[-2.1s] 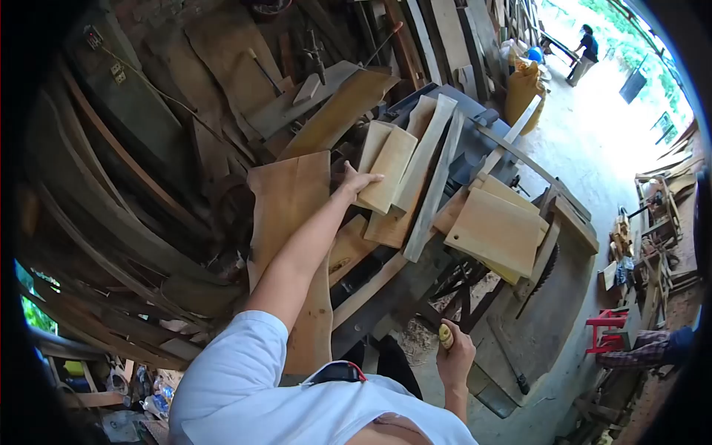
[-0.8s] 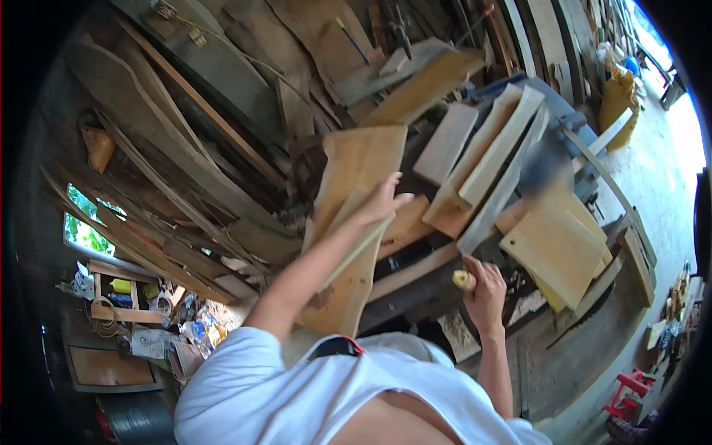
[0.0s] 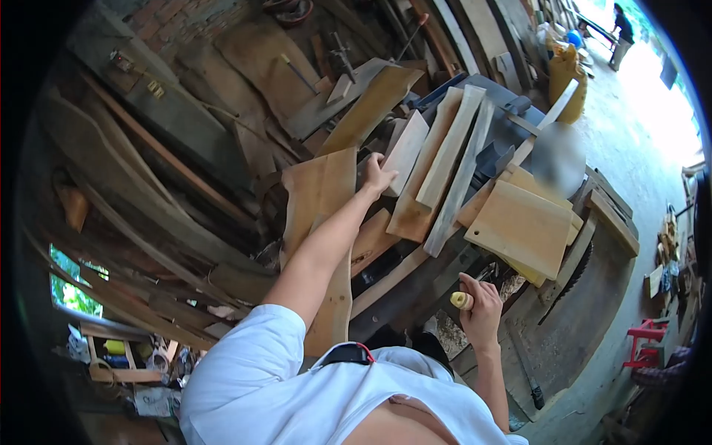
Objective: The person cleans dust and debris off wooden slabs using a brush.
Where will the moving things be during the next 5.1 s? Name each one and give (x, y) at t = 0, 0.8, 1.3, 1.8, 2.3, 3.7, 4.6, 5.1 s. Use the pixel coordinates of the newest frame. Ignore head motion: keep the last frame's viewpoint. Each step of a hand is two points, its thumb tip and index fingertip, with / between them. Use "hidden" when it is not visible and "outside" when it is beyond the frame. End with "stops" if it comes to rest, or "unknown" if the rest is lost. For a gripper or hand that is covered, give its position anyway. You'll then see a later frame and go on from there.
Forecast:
wide paintbrush with yellow-tipped handle: (463, 299) (397, 249) (339, 279) (300, 301) (335, 293) (332, 280) (416, 231) (347, 307)
pinkish-brown short wooden slab: (406, 152) (325, 281) (308, 287) (318, 281) (322, 279) (317, 280) (321, 271) (328, 280)
left hand: (397, 173)/(383, 159) (287, 288)/(291, 282) (266, 284)/(290, 273) (269, 285)/(288, 274) (276, 282)/(288, 268) (259, 281)/(292, 268) (304, 286)/(302, 273) (311, 293)/(317, 278)
right hand: (463, 297)/(463, 278) (387, 241)/(383, 223) (328, 277)/(327, 262) (294, 307)/(288, 287) (327, 293)/(319, 277) (318, 282)/(316, 266) (404, 230)/(407, 217) (346, 302)/(338, 290)

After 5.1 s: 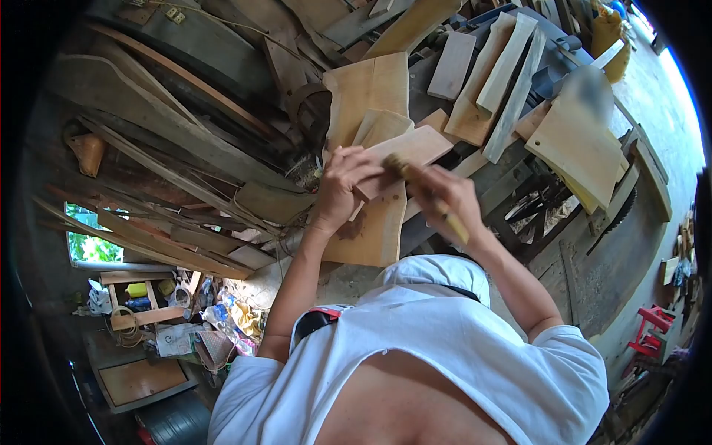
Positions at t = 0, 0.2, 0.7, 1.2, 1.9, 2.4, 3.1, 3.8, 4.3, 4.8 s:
wide paintbrush with yellow-tipped handle: (421, 191) (437, 170) (362, 185) (394, 164) (497, 126) (446, 152) (394, 177) (605, 191) (619, 257) (599, 210)
pinkish-brown short wooden slab: (398, 160) (387, 158) (386, 157) (387, 161) (399, 144) (375, 163) (377, 151) (452, 183) (513, 209) (519, 226)
left hand: (370, 182)/(381, 162) (342, 167)/(325, 149) (318, 172)/(342, 165) (333, 168)/(349, 169) (376, 163)/(375, 147) (319, 159)/(337, 158) (324, 155)/(353, 155) (407, 150)/(414, 152) (485, 163)/(484, 172) (488, 195)/(483, 163)
right hand: (419, 185)/(412, 169) (423, 171)/(420, 151) (354, 191)/(352, 173) (392, 168)/(384, 147) (490, 114)/(492, 104) (436, 146)/(436, 130) (394, 179)/(381, 156) (596, 162)/(601, 156) (622, 239)/(626, 235) (605, 199)/(610, 195)

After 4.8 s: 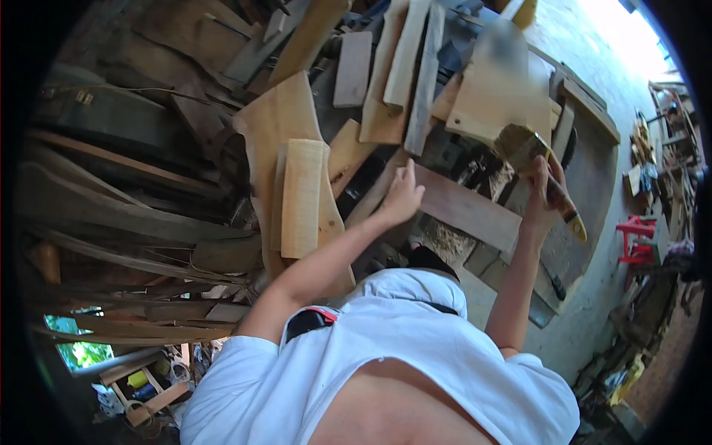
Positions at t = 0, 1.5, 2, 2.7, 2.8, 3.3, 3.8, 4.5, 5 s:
wide paintbrush with yellow-tipped handle: (540, 172) (400, 146) (311, 187) (373, 153) (349, 181) (378, 154) (358, 150) (370, 158) (345, 153)
pinkish-brown short wooden slab with dark spot: (353, 69) (285, 167) (283, 197) (285, 194) (287, 193) (299, 189) (301, 190) (302, 188) (295, 199)
left hand: (422, 189)/(408, 159) (243, 174)/(245, 171) (227, 219)/(250, 202) (239, 214)/(253, 203) (243, 213)/(254, 204) (254, 214)/(265, 203) (268, 214)/(271, 206) (248, 226)/(257, 211) (254, 221)/(268, 209)
right hand: (542, 160)/(547, 152) (387, 144)/(388, 129) (299, 190)/(296, 172) (358, 154)/(358, 140) (345, 188)/(332, 167) (364, 155)/(363, 142) (351, 148)/(351, 136) (366, 158)/(361, 140) (335, 155)/(331, 144)

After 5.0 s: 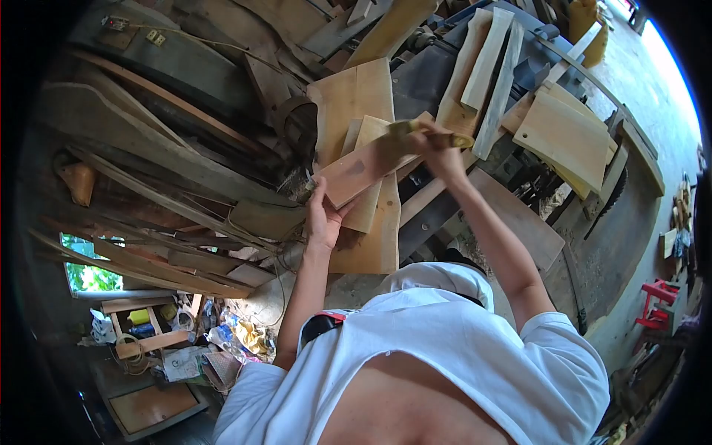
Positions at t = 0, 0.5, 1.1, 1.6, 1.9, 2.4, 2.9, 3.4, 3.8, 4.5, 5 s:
wide paintbrush with yellow-tipped handle: (421, 138) (358, 177) (471, 134) (346, 191) (462, 142) (610, 217) (617, 243) (606, 220) (582, 193) (510, 158) (427, 141)
pinkish-brown short wooden slab with dark spot: (367, 167) (382, 154) (368, 158) (365, 164) (369, 171) (521, 187) (550, 184) (551, 181) (536, 181) stops
yellowish short wooden slab: (365, 198) (365, 198) (365, 198) (365, 198) (365, 198) (365, 198) (365, 198) (365, 198) (365, 198) (379, 162) (370, 170)
left hand: (320, 179)/(334, 172) (344, 190)/(336, 169) (328, 168)/(333, 150) (310, 183)/(318, 174) (324, 191)/(315, 174) (457, 159)/(462, 153) (503, 150)/(505, 152) (504, 147)/(507, 152) (509, 169)/(506, 170) (347, 205)/(341, 185) (318, 197)/(319, 175)
right hand: (412, 137)/(409, 126) (348, 184)/(340, 162) (464, 128)/(469, 114) (343, 200)/(338, 175) (451, 137)/(459, 125) (615, 205)/(618, 201) (624, 235)/(626, 231) (612, 210)/(612, 204) (589, 186)/(589, 177) (507, 146)/(508, 135) (420, 140)/(418, 124)

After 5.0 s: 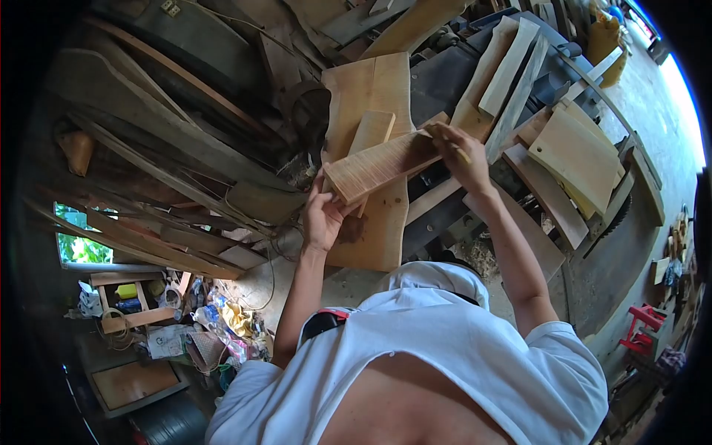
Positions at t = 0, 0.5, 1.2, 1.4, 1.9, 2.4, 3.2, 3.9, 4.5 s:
wide paintbrush with yellow-tipped handle: (445, 142) (443, 140) (480, 143) (495, 135) (378, 176) (422, 137) (360, 185) (405, 172) (377, 188)
yellowish short wooden slab: (382, 165) (379, 168) (382, 157) (382, 150) (371, 158) stops
left hand: (327, 188)/(330, 165) (342, 191)/(344, 173) (353, 183)/(345, 164) (363, 177)/(373, 150) (318, 179)/(329, 172) (319, 176)/(326, 169) (317, 171)/(327, 165) stops
right hand: (438, 141)/(438, 124) (436, 130)/(435, 120) (471, 139)/(476, 126) (481, 127)/(485, 113) (382, 178)/(373, 161) (412, 141)/(411, 122) (353, 188)/(349, 166) (389, 174)/(389, 156) (368, 192)/(364, 170)

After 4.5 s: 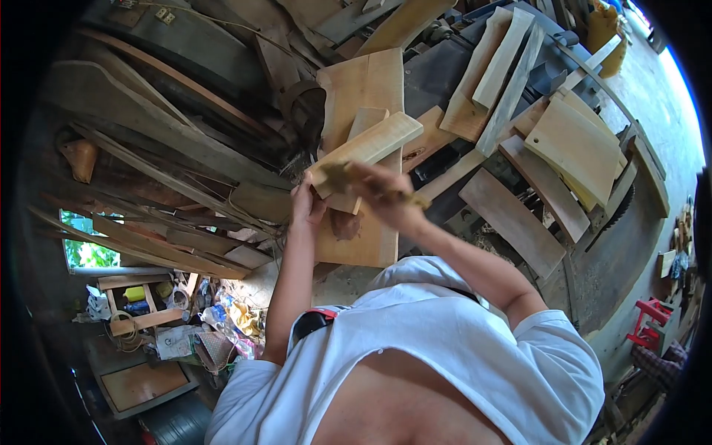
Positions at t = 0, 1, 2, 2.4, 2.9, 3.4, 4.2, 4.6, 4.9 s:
wide paintbrush with yellow-tipped handle: (367, 185) (413, 146) (620, 230) (584, 291) (590, 312) (620, 256) (451, 141) (441, 148) (438, 125)
yellowish short wooden slab: (364, 154) (361, 155) (521, 214) (530, 212) (519, 209) stops
yellowish short wooden slab: (366, 125) (366, 125) (366, 125) (366, 125) (366, 125) (357, 149) (340, 169) (343, 176) (346, 170)
left hand: (307, 169)/(320, 168) (310, 169)/(320, 165) (482, 158)/(490, 168) (488, 174)/(491, 168) (485, 182)/(488, 170) (388, 157)/(364, 127) (325, 197)/(325, 171) (344, 208)/(350, 192) (322, 186)/(323, 183)
right hand: (358, 189)/(354, 167) (413, 148)/(404, 130) (624, 214)/(633, 208) (587, 284)/(590, 277) (585, 311)/(589, 313) (620, 249)/(621, 251) (455, 136)/(444, 126) (444, 137)/(434, 133) (441, 112)/(431, 113)

